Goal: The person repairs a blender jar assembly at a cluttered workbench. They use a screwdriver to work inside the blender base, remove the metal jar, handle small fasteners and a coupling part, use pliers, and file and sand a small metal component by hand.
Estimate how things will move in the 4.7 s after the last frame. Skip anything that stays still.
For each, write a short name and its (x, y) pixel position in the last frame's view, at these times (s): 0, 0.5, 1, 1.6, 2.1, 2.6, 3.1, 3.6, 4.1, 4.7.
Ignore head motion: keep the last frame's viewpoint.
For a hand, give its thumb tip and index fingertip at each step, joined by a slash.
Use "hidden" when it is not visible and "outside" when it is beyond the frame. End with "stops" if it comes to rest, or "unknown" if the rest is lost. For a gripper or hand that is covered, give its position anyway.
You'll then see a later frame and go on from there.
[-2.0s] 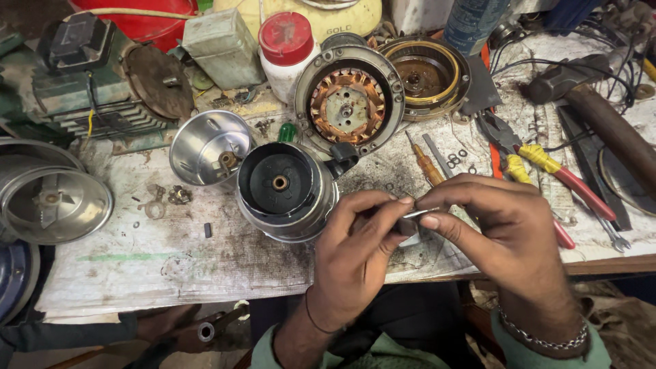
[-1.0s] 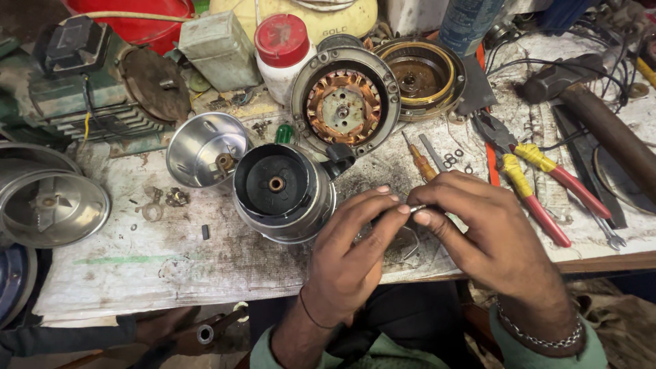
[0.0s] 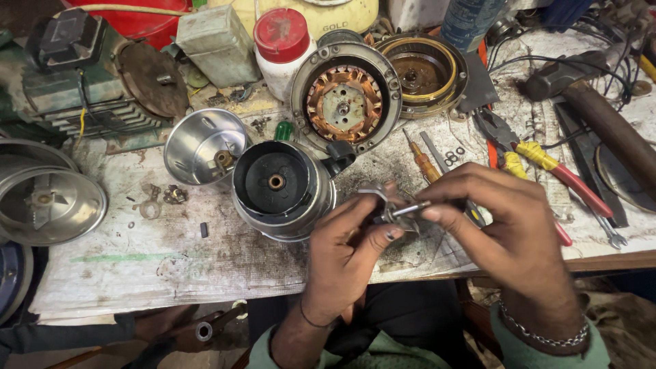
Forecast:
shiny blender blade with shaft: (392, 211) (387, 212) (395, 220) (395, 228) (391, 225) (407, 231) (398, 218) (411, 217) (392, 215) (384, 219)
left hand: (395, 228)/(393, 195) (391, 227)/(385, 192) (386, 235)/(390, 203) (376, 238)/(387, 214) (401, 249)/(393, 209) (401, 249)/(401, 227) (403, 232)/(397, 202) (404, 240)/(402, 214) (400, 232)/(390, 203) (390, 233)/(381, 209)
right hand: (429, 205)/(427, 197) (431, 219)/(429, 200) (433, 221)/(431, 206) (437, 230)/(438, 212) (440, 221)/(439, 208) (440, 228)/(436, 213) (444, 221)/(438, 206) (444, 215)/(443, 200) (437, 216)/(434, 201) (253, 139)/(225, 122)

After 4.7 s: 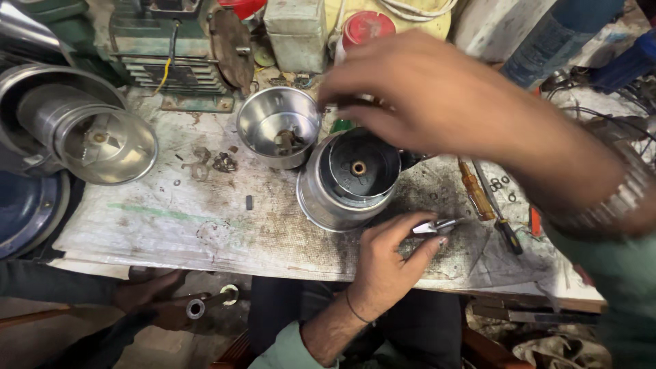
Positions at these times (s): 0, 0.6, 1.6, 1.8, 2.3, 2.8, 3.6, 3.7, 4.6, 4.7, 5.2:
shiny blender blade with shaft: (435, 227) (427, 226) (413, 218) (433, 206) (430, 199) (432, 215) (441, 233) (440, 232) (423, 214) (429, 211) hidden
worn blender blade with shaft: (286, 147) (286, 137) (467, 189) (447, 204) hidden hidden hidden hidden (472, 179) (493, 168) (467, 162)
round grey-green coupler: (287, 138) hidden (493, 174) (477, 191) (470, 197) (463, 212) (465, 226) (464, 227) (511, 182) (529, 178) (490, 181)
left hand: (438, 241)/(433, 217) (434, 238)/(427, 216) (446, 232)/(436, 200) (461, 215)/(450, 219) (448, 207)/(451, 195) (455, 216)/(446, 211) (462, 231)/(454, 223) (463, 231)/(455, 222) (442, 221)/(429, 186) (438, 225)/(428, 193) (457, 217)/(447, 176)
right hand: (353, 123)/(332, 101) (289, 145)/(282, 132) (501, 176)/(496, 156) (484, 206)/(484, 181) (479, 226)/(483, 175) (474, 235)/(470, 189) (476, 224)/(465, 196) (478, 219)/(464, 199) (530, 184)/(522, 179) (552, 178)/(542, 172) (518, 185)/(507, 182)

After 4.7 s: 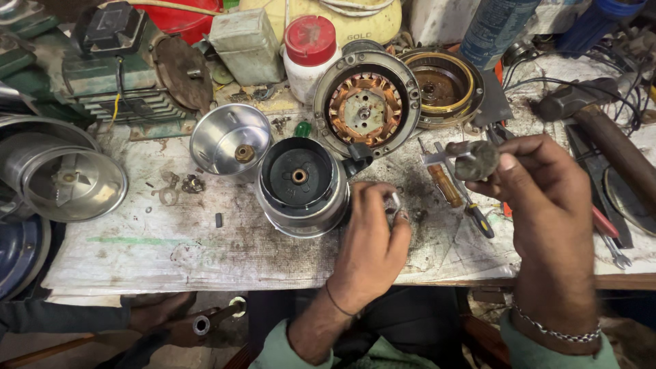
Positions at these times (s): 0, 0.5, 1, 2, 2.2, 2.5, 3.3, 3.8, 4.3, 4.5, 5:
worn blender blade with shaft: (445, 155) (423, 152) (401, 155) (401, 147) (403, 158) (405, 164) (425, 217) (421, 213) (427, 173) (450, 147) (442, 150)
round grey-green coupler: (478, 161) (445, 167) (398, 176) (387, 173) (388, 175) (389, 180) (405, 229) (397, 217) (402, 176) (423, 154) (419, 166)
red and yellow handled pliers: (502, 135) (502, 135) (525, 166) (462, 200) (460, 208) (460, 207) (478, 220) (472, 217) (467, 206) (495, 185) (490, 189)
left hand: (403, 218)/(390, 188) (417, 208)/(402, 169) (407, 195)/(398, 159) (372, 167)/(399, 148) (369, 168)/(402, 158) (369, 169)/(407, 163) (397, 183)/(433, 226) (392, 189)/(410, 196) (390, 173)/(401, 158) (424, 172)/(423, 136) (360, 168)/(382, 132)
right hand: (503, 157)/(494, 153) (476, 168)/(465, 166) (504, 195)/(535, 171) (466, 254)/(477, 226) (473, 264)/(474, 227) (470, 265)/(480, 225) (513, 204)/(508, 175) (493, 228)/(499, 185) (476, 231)/(482, 202) (515, 216)/(519, 193) (512, 229)/(509, 198)

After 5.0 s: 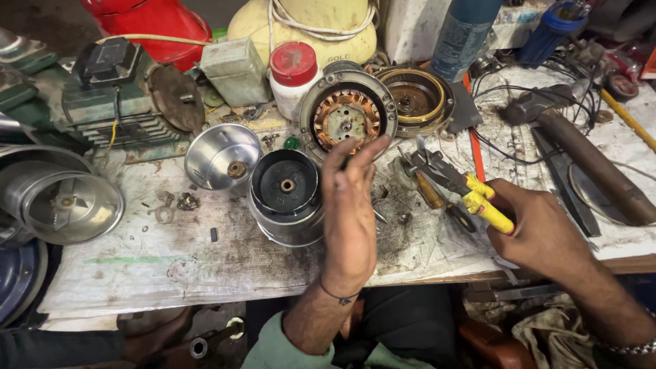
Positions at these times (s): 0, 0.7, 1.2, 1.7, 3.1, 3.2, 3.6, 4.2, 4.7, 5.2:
worn blender blade with shaft: (420, 157) (420, 160) (418, 161) (416, 160) (230, 132) (226, 143) (223, 179) stops
round grey-green coupler: (402, 173) (401, 176) (399, 179) hidden (380, 185) (380, 185) (380, 185) (380, 185) (385, 180) (391, 175)
red and yellow handled pliers: (466, 190) (465, 192) (465, 192) (466, 190) (259, 120) (255, 122) (270, 95) (493, 170) (485, 171) (485, 171)
left hand: (342, 175)/(361, 142) (339, 182)/(365, 149) (345, 172)/(373, 145) (381, 183)/(380, 160) (427, 230)/(417, 217) (428, 229)/(417, 216) (415, 222)/(409, 209) (365, 219)/(367, 177) (383, 200)/(387, 176) (389, 197)/(377, 150)
right hand: (490, 226)/(485, 198) (490, 228)/(486, 198) (490, 228)/(486, 200) (491, 228)/(488, 203) (329, 114)/(304, 111) (319, 113)/(303, 110) (346, 85)/(325, 84) (513, 210)/(531, 199) (410, 240)/(410, 221) (394, 240)/(384, 214)

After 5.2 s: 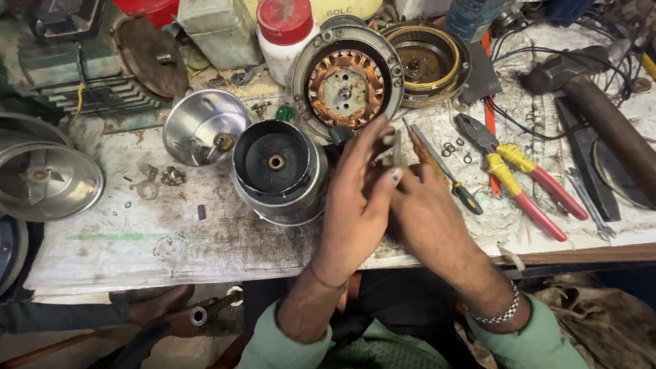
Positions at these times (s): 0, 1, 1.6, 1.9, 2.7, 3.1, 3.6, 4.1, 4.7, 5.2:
shiny blender blade with shaft: hidden (451, 152) (437, 157) (433, 158) (436, 159) (443, 151) (414, 173) (383, 154) (387, 161) (391, 176)
round grey-green coupler: (394, 150) (404, 178) (407, 179) (405, 178) (404, 193) (391, 172) (393, 183) (401, 178) (449, 158) (424, 160)
left hand: (391, 174)/(379, 121) (404, 203)/(389, 157) (411, 205)/(401, 172) (410, 199)/(408, 179) (415, 201)/(402, 167) (400, 187)/(394, 149) (401, 182)/(409, 171) (372, 165)/(387, 152) (382, 174)/(376, 162) (398, 195)/(388, 165)
right hand: (394, 218)/(385, 191) (444, 170)/(460, 138) (430, 175)/(445, 148) (430, 178)/(442, 152) (426, 180)/(434, 152) (440, 159)/(444, 143) (425, 168)/(414, 153) (397, 198)/(409, 161) (442, 165)/(446, 145) (437, 179)/(434, 144)

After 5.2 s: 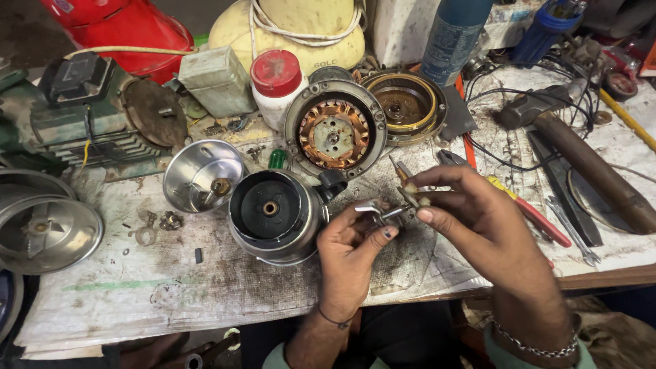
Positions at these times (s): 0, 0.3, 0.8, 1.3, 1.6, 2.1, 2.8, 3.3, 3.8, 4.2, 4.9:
shiny blender blade with shaft: (380, 215) (384, 219) (390, 224) (388, 225) (380, 221) (382, 222) (385, 223) (391, 217) (382, 216) (379, 216) (376, 216)
round grey-green coupler: (411, 198) (416, 204) (421, 211) (420, 210) (417, 207) (417, 208) (420, 214) (416, 207) (410, 215) stops
right hand: (425, 216)/(420, 183) (424, 225)/(415, 193) (438, 225)/(430, 212) (445, 229)/(433, 214) (445, 224)/(457, 183) (481, 214)/(492, 160) (435, 200)/(425, 193) (417, 217)/(401, 199) (414, 246)/(407, 210) (417, 249)/(403, 189) (407, 235)/(391, 192)

